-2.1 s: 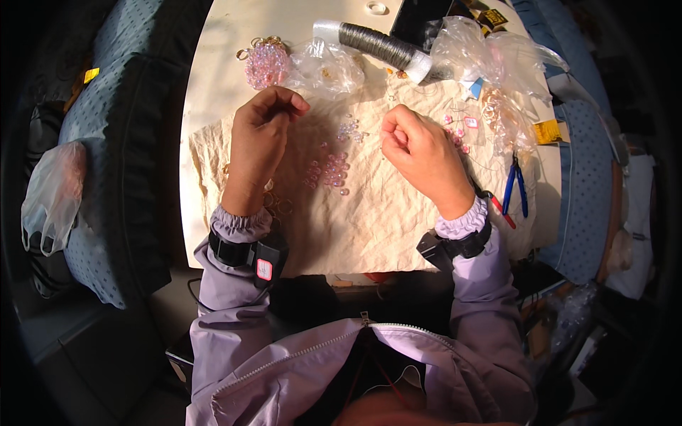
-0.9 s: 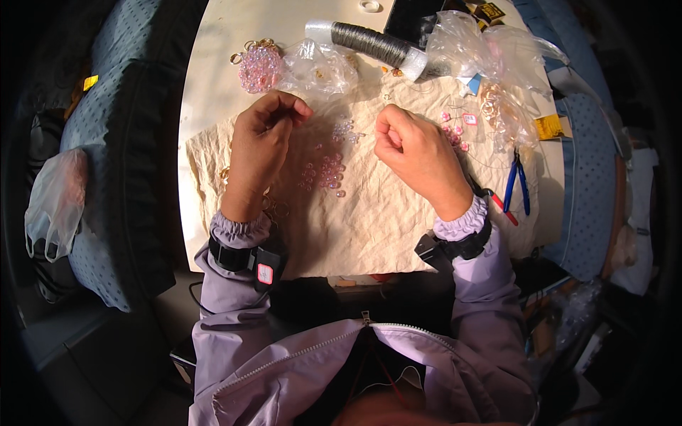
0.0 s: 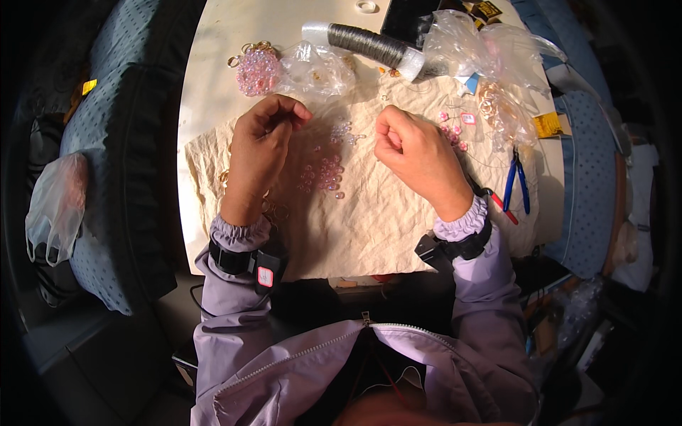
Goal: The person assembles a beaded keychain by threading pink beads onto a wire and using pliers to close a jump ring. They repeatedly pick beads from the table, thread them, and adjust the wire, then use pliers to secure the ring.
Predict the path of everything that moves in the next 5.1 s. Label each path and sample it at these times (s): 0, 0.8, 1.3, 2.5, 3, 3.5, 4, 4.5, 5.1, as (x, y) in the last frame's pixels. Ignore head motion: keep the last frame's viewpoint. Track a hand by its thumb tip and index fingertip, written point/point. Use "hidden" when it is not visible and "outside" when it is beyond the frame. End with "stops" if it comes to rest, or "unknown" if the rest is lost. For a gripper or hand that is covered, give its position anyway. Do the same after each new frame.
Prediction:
thin beading wire with threaded beads: (368, 135) (365, 131) (353, 141) (352, 132) (357, 127) (360, 123) (362, 122) (357, 123) (346, 126)
left hand: (287, 121)/(303, 117) (323, 133)/(329, 128) (340, 138)/(337, 132) (337, 138)/(334, 131) (336, 127)/(333, 126) (326, 119)/(323, 119) (331, 122)/(327, 121) (336, 131)/(332, 123) (331, 120)/(327, 121)
right hand: (383, 135)/(389, 131) (372, 132)/(379, 128) (360, 140)/(367, 133) (363, 132)/(367, 126) (366, 127)/(371, 120) (374, 123)/(376, 118) (374, 123)/(378, 119) (369, 123)/(376, 119) (364, 134)/(370, 128)

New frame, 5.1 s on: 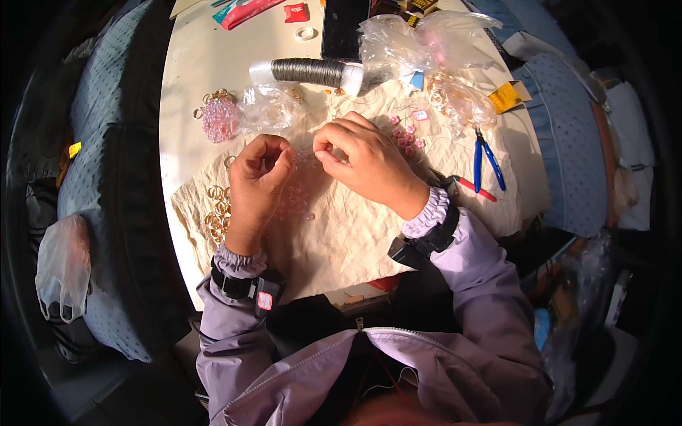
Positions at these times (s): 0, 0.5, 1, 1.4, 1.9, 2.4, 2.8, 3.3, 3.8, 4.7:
thin beading wire with threaded beads: (305, 152) (361, 157) (369, 140) (310, 153) (368, 138) (323, 148) (315, 161) (369, 141) (367, 148) (368, 150)
left hand: (290, 149)/(288, 151) (273, 138)/(275, 141) (286, 147)/(285, 151) (299, 159)/(295, 164) (292, 161)/(291, 164) (300, 160)/(299, 162) (305, 163)/(306, 164) (279, 223)/(283, 213) (305, 235)/(307, 222) (302, 232)/(301, 221)
right hand: (323, 156)/(326, 149) (417, 162)/(410, 148) (414, 139)/(405, 126) (322, 160)/(320, 148) (440, 145)/(434, 130) (351, 155)/(347, 142) (322, 162)/(320, 161) (329, 188)/(333, 184) (329, 201)/(335, 196) (325, 202)/(332, 200)

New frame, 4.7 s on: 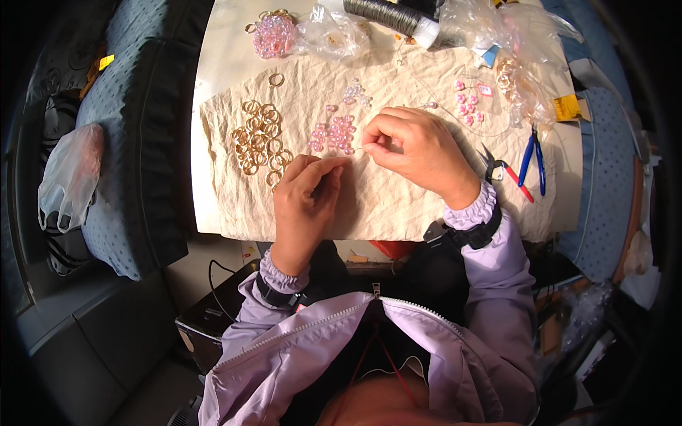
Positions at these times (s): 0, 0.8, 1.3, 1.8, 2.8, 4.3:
thin beading wire with threaded beads: (429, 104) (429, 110) (366, 112) (417, 113) (367, 125) (371, 108)
round pink bead: (348, 151) (346, 155) (371, 137) (394, 120) hidden hidden
left hand: (338, 170)/(340, 158) (339, 165)/(333, 158) (332, 168)/(326, 164) (333, 168)/(327, 163) (338, 165)/(336, 157) (354, 119)/(353, 110)
right hand: (370, 145)/(379, 144) (353, 158)/(357, 147) (386, 129)/(381, 118) (351, 159)/(352, 154) (383, 120)/(389, 119) (383, 113)/(387, 110)

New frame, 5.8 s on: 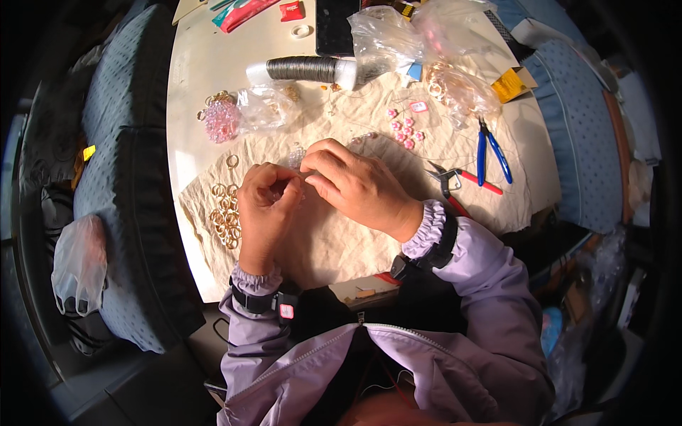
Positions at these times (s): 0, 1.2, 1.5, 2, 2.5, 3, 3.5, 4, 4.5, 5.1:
left hand: (296, 181)/(295, 181) (238, 179)/(232, 159) (241, 176)/(238, 158) (246, 172)/(249, 160) (252, 173)/(257, 161) (297, 184)/(295, 174) (310, 191)/(302, 180) (313, 190)/(304, 179) (306, 189)/(302, 178) (296, 187)/(290, 182)
right hand: (314, 183)/(311, 173) (328, 182)/(330, 180) (331, 179)/(330, 177) (328, 183)/(332, 180) (330, 181)/(332, 179) (328, 183)/(330, 180) (327, 181)/(329, 179) (327, 177)/(330, 172) (319, 180)/(319, 172) (317, 194)/(305, 183)

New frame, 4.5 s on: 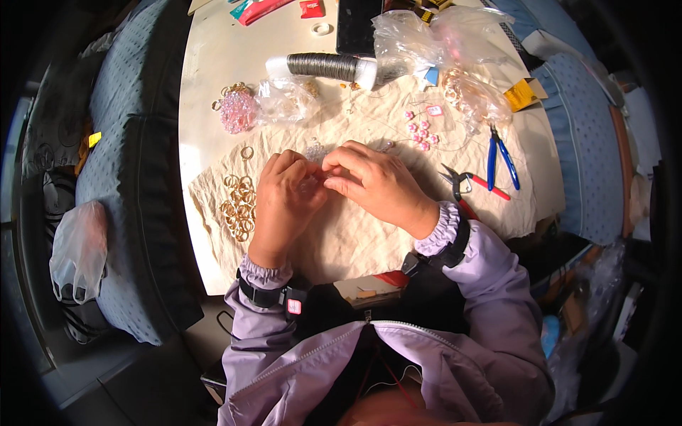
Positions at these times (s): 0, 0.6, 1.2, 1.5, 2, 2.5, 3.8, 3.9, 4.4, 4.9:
thin beading wire with threaded beads: (386, 144) (378, 138) (378, 141) (331, 156) (334, 152) (329, 152) (330, 152) (329, 154) (330, 149) (381, 148)
left hand: (320, 185)/(317, 173) (310, 183)/(304, 177) (316, 184)/(311, 179) (285, 163)/(282, 161) (289, 165)/(288, 162) (298, 167)/(299, 161) (317, 165)/(318, 155) (319, 166)/(318, 158) (299, 165)/(295, 164) (295, 165)/(291, 164)
right hand: (334, 177)/(335, 169) (332, 190)/(321, 178) (330, 176)/(330, 169) (345, 158)/(349, 152) (348, 153)/(352, 148) (344, 151)/(346, 146) (339, 155)/(343, 150) (339, 155)/(341, 150) (361, 146)/(357, 140) (410, 135)/(408, 124)

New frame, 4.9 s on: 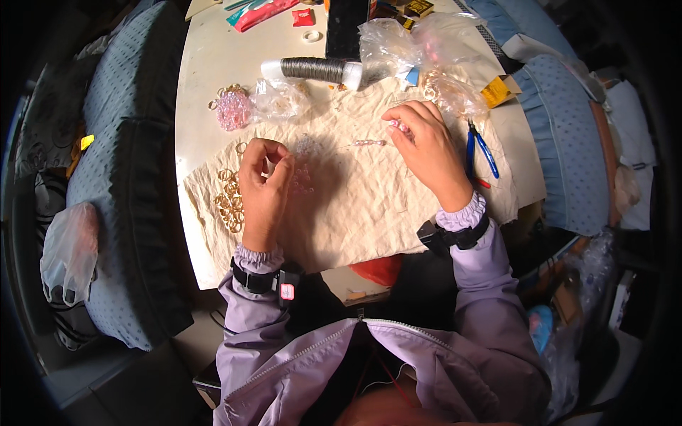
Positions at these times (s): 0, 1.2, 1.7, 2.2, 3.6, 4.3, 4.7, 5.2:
thin beading wire with threaded beads: (368, 143) (371, 148) hidden hidden (327, 149) (324, 150) (339, 155) (392, 148)
pink flower bead: hidden hidden hidden hidden (306, 149) (318, 152) (354, 155) (374, 153)
left hand: (287, 159)/(283, 158) (302, 191)/(298, 187) (364, 123)/(372, 116) (373, 121)/(373, 115) (312, 155)/(306, 146) (310, 155)/(308, 134) (277, 175)/(275, 157) (277, 193)/(283, 186)
right hand: (394, 130)/(391, 120) (320, 182)/(321, 177) (317, 183)/(314, 172) (303, 186)/(300, 175) (339, 146)/(341, 141) (322, 157)/(327, 147) (353, 157)/(354, 153) (435, 149)/(429, 140)

